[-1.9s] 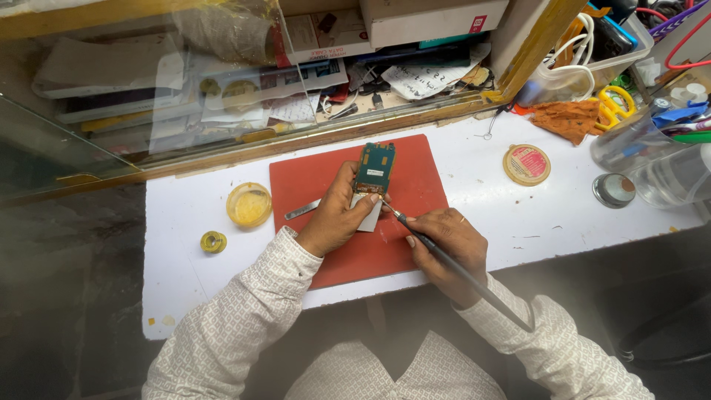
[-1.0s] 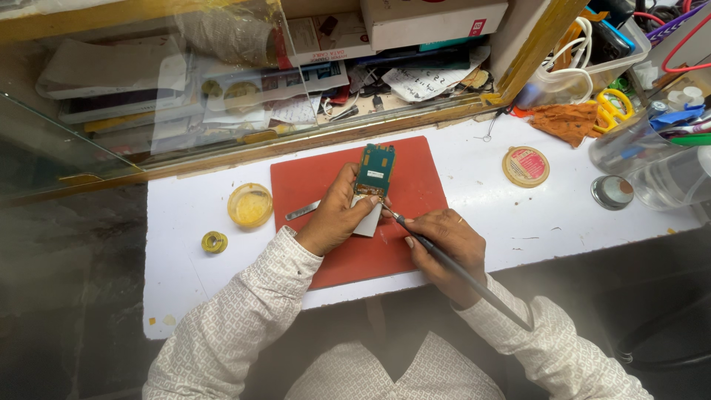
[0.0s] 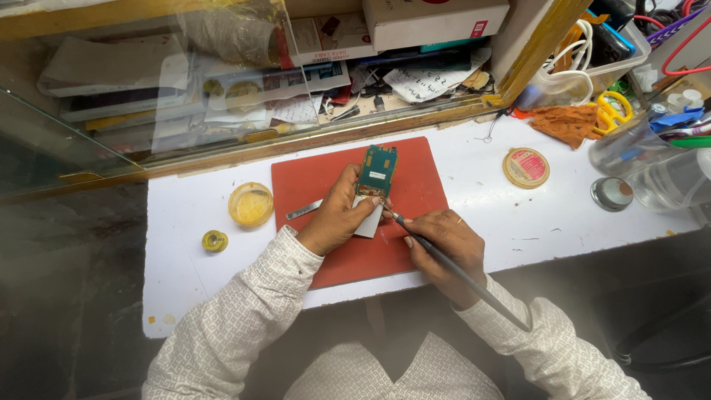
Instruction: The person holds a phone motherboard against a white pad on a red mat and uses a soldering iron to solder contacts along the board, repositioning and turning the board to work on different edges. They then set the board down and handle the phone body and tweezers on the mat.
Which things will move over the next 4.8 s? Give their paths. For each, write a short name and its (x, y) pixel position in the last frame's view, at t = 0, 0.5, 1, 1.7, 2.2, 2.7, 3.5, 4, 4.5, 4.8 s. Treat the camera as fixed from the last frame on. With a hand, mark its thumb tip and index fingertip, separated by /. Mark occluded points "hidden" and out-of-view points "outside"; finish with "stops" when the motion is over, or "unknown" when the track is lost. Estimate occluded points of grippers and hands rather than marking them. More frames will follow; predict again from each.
green phone motherboard with white display panel: (375, 183) (374, 182) (367, 182) (364, 183) (365, 184) (366, 188) (370, 204) (369, 197) stops
black soldering iron: (442, 258) (445, 259) (448, 256) (448, 254) (450, 251) (451, 241) (447, 260) (444, 263) (436, 266) (437, 265)
left hand: (375, 195)/(377, 176) (372, 198)/(375, 173) (371, 192)/(370, 178) (368, 191)/(365, 182) (368, 191)/(366, 182) (368, 197)/(366, 187) (373, 214)/(373, 203) (371, 206)/(370, 196) stops
right hand: (411, 238)/(409, 221) (416, 237)/(416, 221) (419, 235)/(419, 220) (417, 235)/(418, 220) (418, 233)/(417, 217) (417, 223)/(416, 206) (418, 242)/(413, 223) (414, 244)/(412, 227) stops

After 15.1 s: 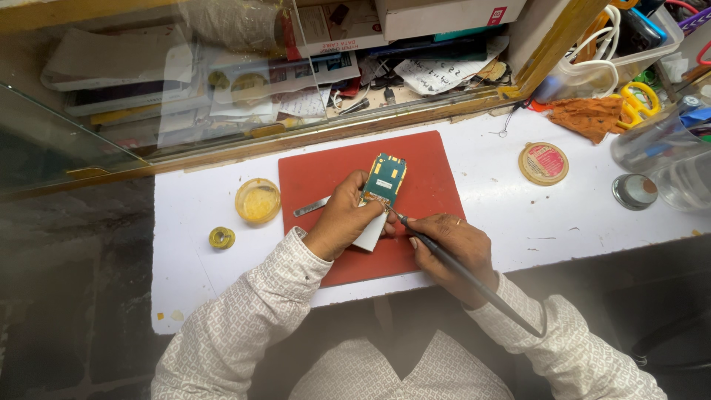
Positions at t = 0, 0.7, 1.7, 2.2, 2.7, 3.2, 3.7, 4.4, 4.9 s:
green phone motherboard with white display panel: (380, 191) (380, 190) (382, 191) (381, 191) (383, 194) (403, 237) (397, 206) (395, 207) (398, 213)
black soldering iron: (446, 258) (446, 257) (446, 258) (446, 257) (453, 257) (455, 246) (458, 243) (460, 255) (454, 257)
left hand: (380, 200)/(381, 188) (380, 199)/(380, 188) (381, 198)/(381, 188) (382, 198)/(381, 188) (385, 202)/(386, 192) (386, 200)/(400, 193) (374, 194)/(376, 150) (379, 199)/(375, 146) (384, 206)/(383, 153)
right hand: (415, 239)/(412, 221) (416, 238)/(413, 220) (417, 238)/(414, 219) (416, 238)/(413, 220) (425, 235)/(422, 215) (426, 225)/(423, 204) (420, 223)/(426, 196) (429, 232)/(423, 213) (421, 240)/(420, 222)

